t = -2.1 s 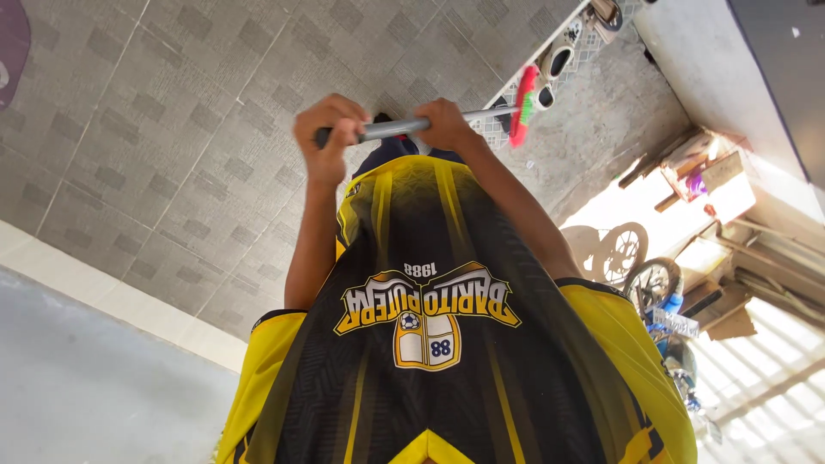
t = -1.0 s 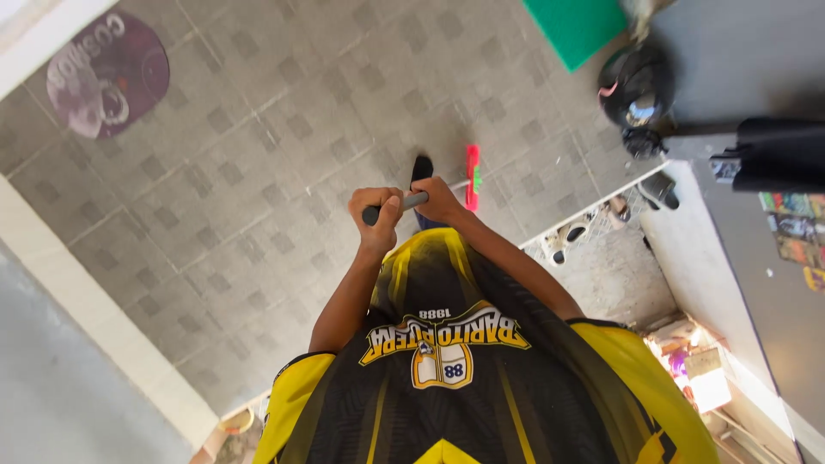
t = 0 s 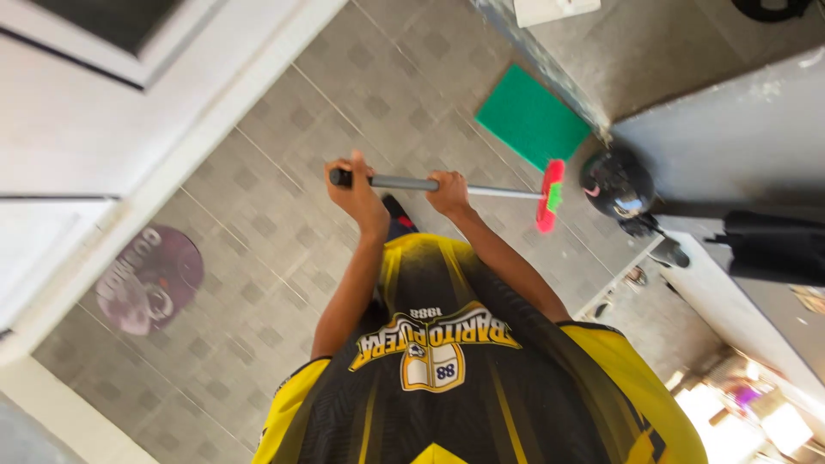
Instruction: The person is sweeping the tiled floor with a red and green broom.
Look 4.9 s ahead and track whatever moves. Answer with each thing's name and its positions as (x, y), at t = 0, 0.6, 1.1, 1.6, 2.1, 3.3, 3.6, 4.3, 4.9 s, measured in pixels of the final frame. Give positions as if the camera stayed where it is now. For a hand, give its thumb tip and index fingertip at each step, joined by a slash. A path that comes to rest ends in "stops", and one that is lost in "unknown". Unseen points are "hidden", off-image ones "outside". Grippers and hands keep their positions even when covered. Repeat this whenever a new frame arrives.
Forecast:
red and green broom with gray handle: (477, 191) (439, 67) outside outside outside outside outside outside outside
left hand: (353, 153)/(351, 172) (373, 25)/(345, 42) outside outside outside outside outside outside outside
right hand: (430, 181)/(428, 184) (399, 96)/(404, 99) outside outside outside outside outside outside outside

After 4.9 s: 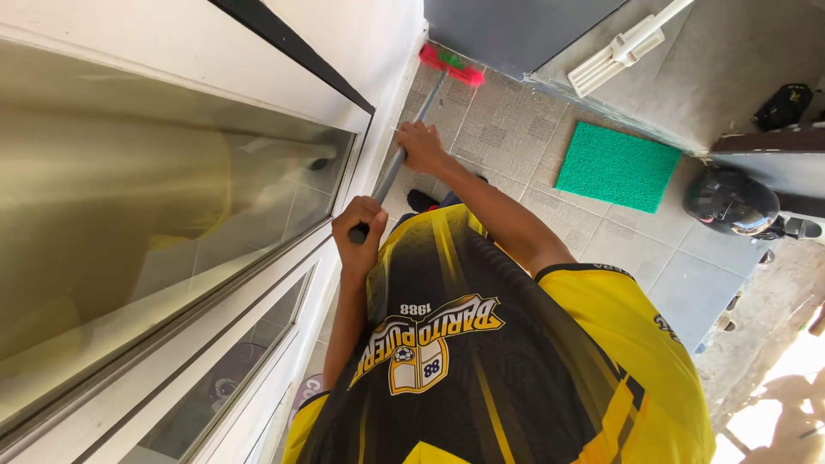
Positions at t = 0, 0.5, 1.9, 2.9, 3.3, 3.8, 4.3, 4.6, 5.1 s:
red and green broom with gray handle: (423, 112) (442, 126) (430, 89) (424, 113) (425, 129) (430, 108) (445, 126) (472, 132) (539, 163)
left hand: (382, 211)/(372, 226) (366, 175)/(371, 193) (380, 135)/(374, 163) (380, 171)/(380, 194) (377, 197)/(363, 217) (400, 168)/(393, 189) (457, 210)/(437, 221) (486, 216)/(467, 225) (577, 256)/(559, 262)
right hand: (402, 154)/(400, 145) (409, 156)/(408, 146) (404, 125)/(403, 115) (409, 151)/(405, 140) (402, 168)/(399, 160) (410, 150)/(406, 139) (430, 166)/(438, 162) (453, 168)/(458, 163) (506, 194)/(513, 188)

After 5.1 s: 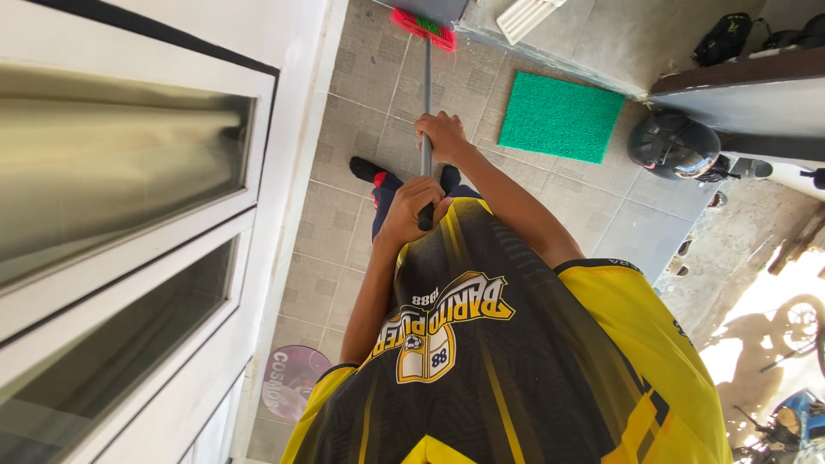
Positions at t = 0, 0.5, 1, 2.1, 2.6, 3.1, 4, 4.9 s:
red and green broom with gray handle: (428, 106) (492, 117) (523, 118) (405, 76) (356, 49) (339, 56) (313, 41) (336, 71)
left hand: (451, 198)/(432, 206) (506, 447)/(577, 395) outside unknown
right hand: (419, 146)/(424, 139) (482, 151)/(492, 150) (500, 155)/(507, 156) (399, 112)/(404, 112) (356, 79)/(359, 81) (334, 89)/(338, 90) (331, 76)/(334, 75) (338, 105)/(338, 101)

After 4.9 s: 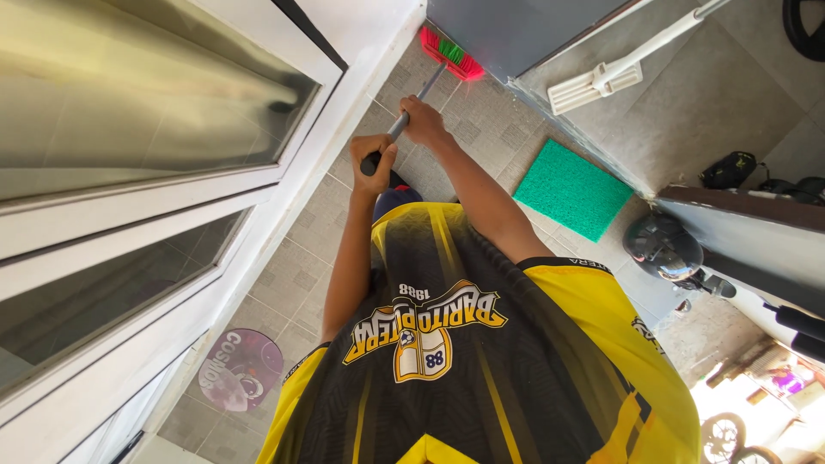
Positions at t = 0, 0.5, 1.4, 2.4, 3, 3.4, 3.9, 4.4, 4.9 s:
red and green broom with gray handle: (423, 92) (472, 137) (538, 200) (493, 145) (411, 87) (386, 120) (392, 101) (397, 169) (427, 229)
left hand: (394, 147)/(375, 160) (462, 205)/(439, 214) (502, 292)/(489, 297) (488, 239)/(465, 250) (396, 174)/(377, 191) (365, 203)/(351, 220) (365, 180)/(353, 200) (405, 260)/(407, 280) (493, 315)/(487, 335)
right hand: (402, 118)/(404, 115) (441, 157)/(449, 154) (489, 215)/(498, 212) (463, 167)/(470, 166) (399, 130)/(396, 126) (374, 165)/(375, 159) (384, 148)/(382, 140) (399, 205)/(399, 203) (436, 255)/(436, 244)

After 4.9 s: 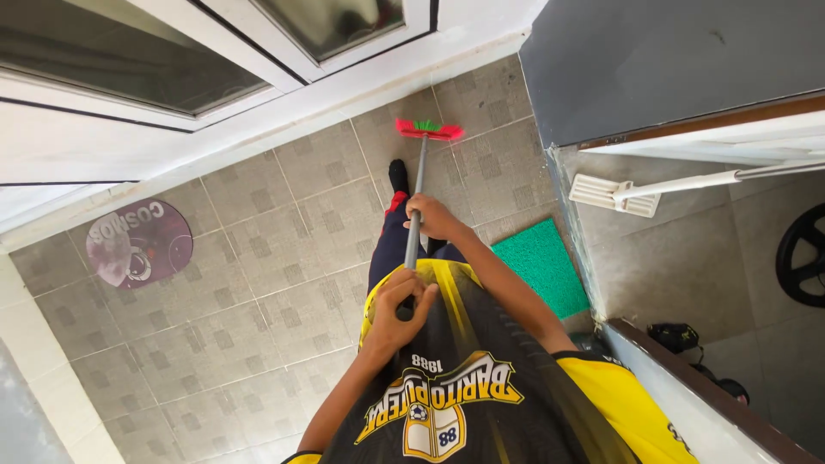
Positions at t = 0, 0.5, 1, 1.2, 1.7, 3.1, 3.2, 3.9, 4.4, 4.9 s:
red and green broom with gray handle: (419, 186) (422, 145) (413, 164) (402, 179) (388, 146) (388, 373) (367, 372) (185, 255) (210, 312) (190, 260)
left hand: (433, 287)/(416, 302) (482, 279)/(462, 266) (457, 262)/(435, 254) (435, 296)/(411, 285) (404, 259)/(382, 251) outside outside (216, 355)/(210, 342) (190, 449)/(188, 418) (191, 374)/(184, 357)
right hand: (406, 226)/(413, 216) (427, 176)/(423, 159) (419, 191)/(420, 180) (406, 208)/(406, 200) (386, 175)/(395, 172) (384, 369)/(397, 376) (366, 362)/(380, 369) (219, 260)/(218, 257) (221, 323)/(233, 322) (217, 259)/(222, 254)

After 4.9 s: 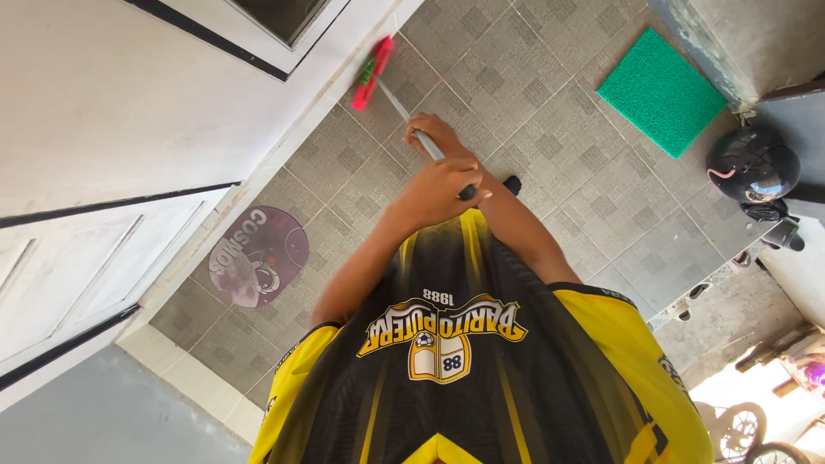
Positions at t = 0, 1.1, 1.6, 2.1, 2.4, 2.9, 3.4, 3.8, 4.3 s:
red and green broom with gray handle: (405, 115) (420, 155) (455, 169) (644, 158) (704, 185) (716, 152) (571, 194) (559, 248) (573, 300)
left hand: (489, 195)/(467, 189) (500, 290)/(464, 272) (535, 246)/(507, 235) (719, 287)/(687, 261) (769, 313)/(744, 289) (768, 248)/(742, 242) (731, 275)/(699, 271) (678, 296)/(651, 295) (686, 349)/(660, 356)
right hand: (402, 141)/(409, 128) (404, 199)/(420, 197) (444, 202)/(449, 194) (589, 188)/(606, 192) (629, 206)/(643, 213) (608, 170)/(620, 174) (537, 222)/(534, 190) (544, 256)/(547, 248) (556, 306)/(570, 298)

